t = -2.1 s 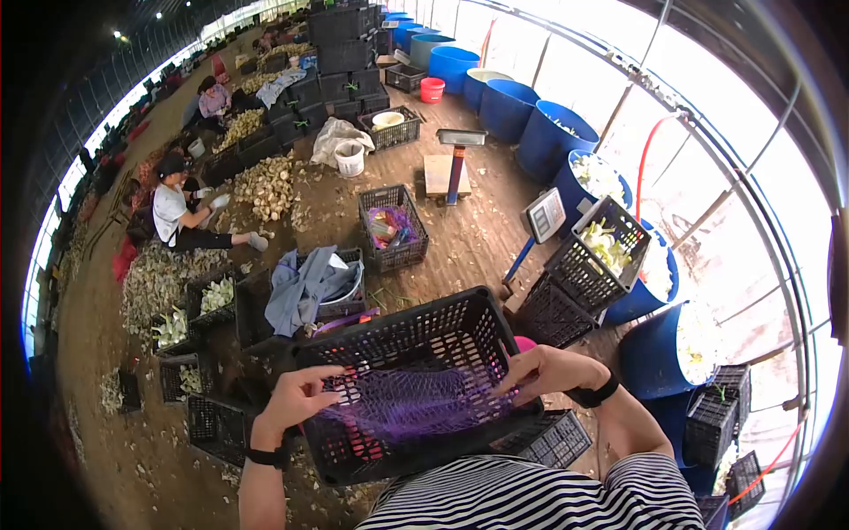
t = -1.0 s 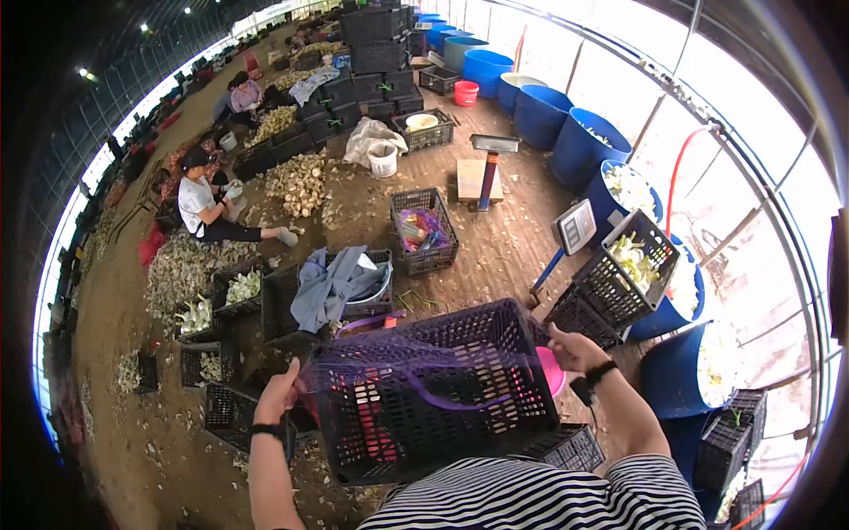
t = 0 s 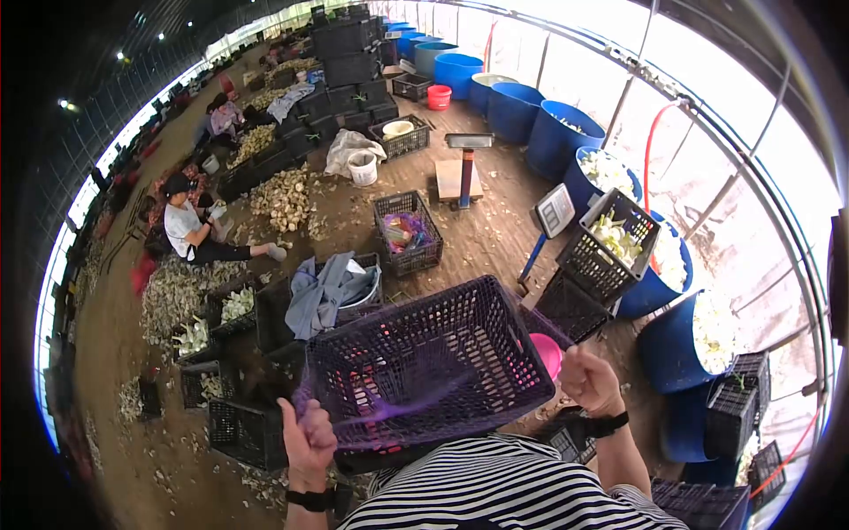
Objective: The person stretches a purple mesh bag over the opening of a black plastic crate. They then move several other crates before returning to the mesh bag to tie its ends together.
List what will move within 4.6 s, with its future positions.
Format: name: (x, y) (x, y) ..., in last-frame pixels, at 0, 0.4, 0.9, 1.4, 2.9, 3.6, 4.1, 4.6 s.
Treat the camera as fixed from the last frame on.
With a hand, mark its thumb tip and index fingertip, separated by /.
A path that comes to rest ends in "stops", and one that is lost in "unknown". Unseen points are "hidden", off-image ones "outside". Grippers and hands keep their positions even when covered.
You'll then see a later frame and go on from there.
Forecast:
black plastic crate: (424, 368) (424, 368) (425, 380) (430, 380) (452, 356) (439, 372) (562, 432) (670, 468)
purple mesh bag: (411, 387) (411, 399) (417, 407) (416, 407) (446, 365) (429, 380) (552, 445) (659, 483)
left hand: (294, 404)/(309, 415) (297, 442)/(313, 435) (335, 463)/(345, 464) (289, 377)/(311, 384) (458, 290)/(441, 291) (395, 282)/(397, 264) unknown
right hand: (595, 346)/(594, 360) (580, 367)/(575, 377) (553, 364)/(547, 371) (538, 301)/(534, 299) (491, 277)/(492, 277) (533, 311)/(528, 311) unknown

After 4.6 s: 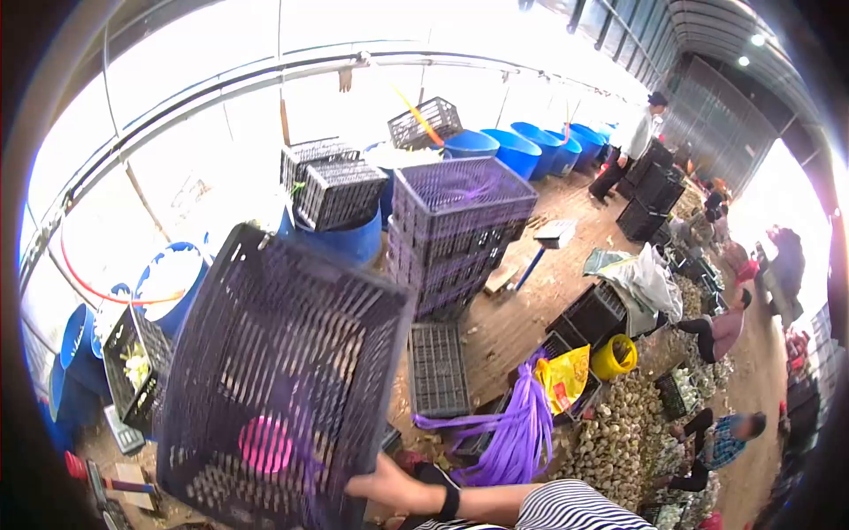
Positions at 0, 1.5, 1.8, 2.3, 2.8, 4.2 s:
black plastic crate: (285, 378) (453, 158) stops
purple mesh bag: (299, 397) (456, 152) stops
black plastic crate: (332, 421) (332, 421) (342, 416) (272, 464) outside outside
left hand: outside/(292, 529) (354, 529)/outside outside outside outside (507, 435)/(506, 427)
right hand: (344, 476)/(346, 440) (391, 366)/(400, 368) (371, 421)/(375, 418) (265, 457)/(264, 458) outside (517, 432)/(518, 429)

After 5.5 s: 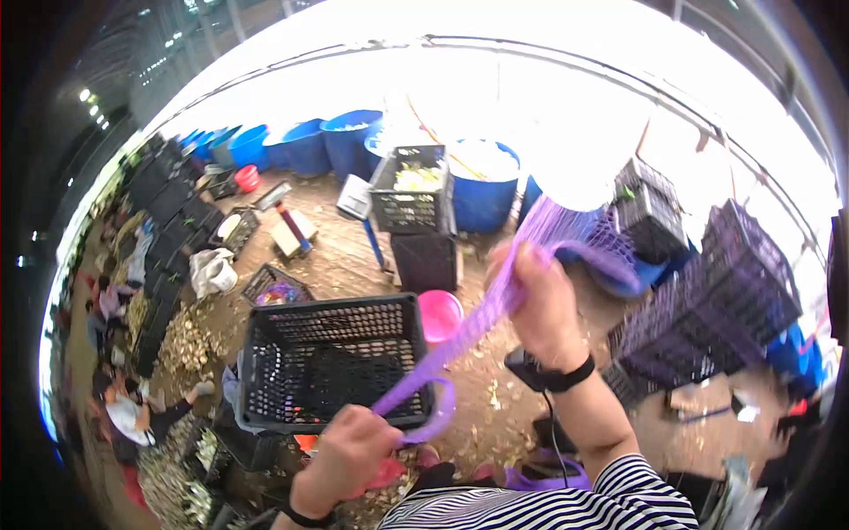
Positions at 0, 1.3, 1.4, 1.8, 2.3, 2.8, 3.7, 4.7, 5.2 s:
purple mesh bag: (484, 311) (308, 325) (299, 331) (280, 363) (268, 337) (283, 358) (317, 360) (305, 372) (280, 357)
left hand: (393, 446)/(395, 439) (229, 347)/(238, 334) (191, 343)/(220, 323) (264, 346)/(269, 342) (248, 345)/(255, 348) (274, 362)/(273, 358) (263, 358)/(269, 354) (269, 376)/(271, 372) (271, 346)/(268, 350)
right hand: (523, 247)/(496, 254) (302, 299)/(294, 302) (288, 315)/(282, 319) (278, 325)/(271, 318) (264, 343)/(270, 345) (286, 345)/(295, 349) (339, 331)/(344, 332) (361, 349)/(359, 352) (289, 344)/(297, 337)

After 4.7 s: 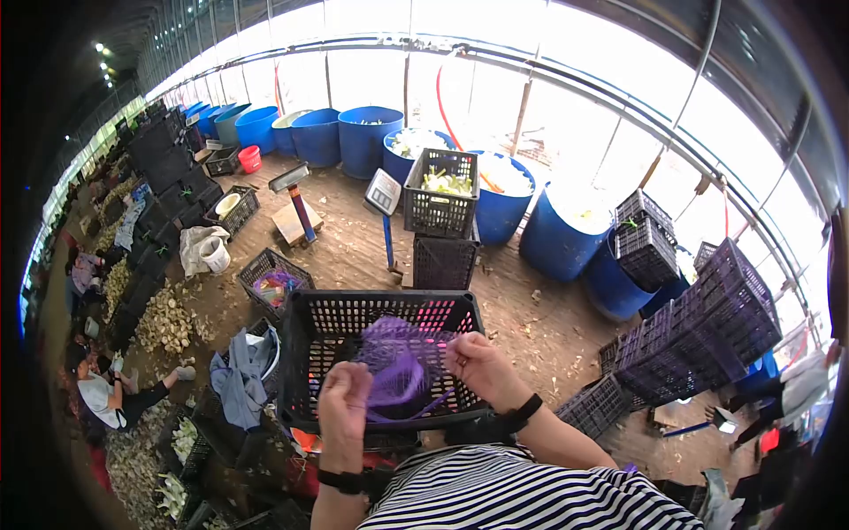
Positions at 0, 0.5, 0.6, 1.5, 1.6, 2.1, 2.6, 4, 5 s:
purple mesh bag: (395, 364) (364, 348) (375, 338) (405, 352) (401, 351) (354, 348) (434, 332) (380, 316) (376, 315)
left hand: (342, 369)/(345, 365) (345, 335)/(341, 339) (356, 336)/(355, 342) (361, 386)/(352, 352) (349, 362)/(348, 357) (240, 317)/(245, 322) (385, 291)/(334, 246) (274, 287)/(278, 292) (270, 281)/(271, 281)
right hand: (465, 340)/(462, 343) (391, 333)/(389, 326) (389, 329)/(386, 330) (473, 260)/(467, 256) (458, 269)/(451, 262) (500, 353)/(475, 349) (457, 261)/(454, 280) (504, 280)/(491, 288) (502, 284)/(493, 290)

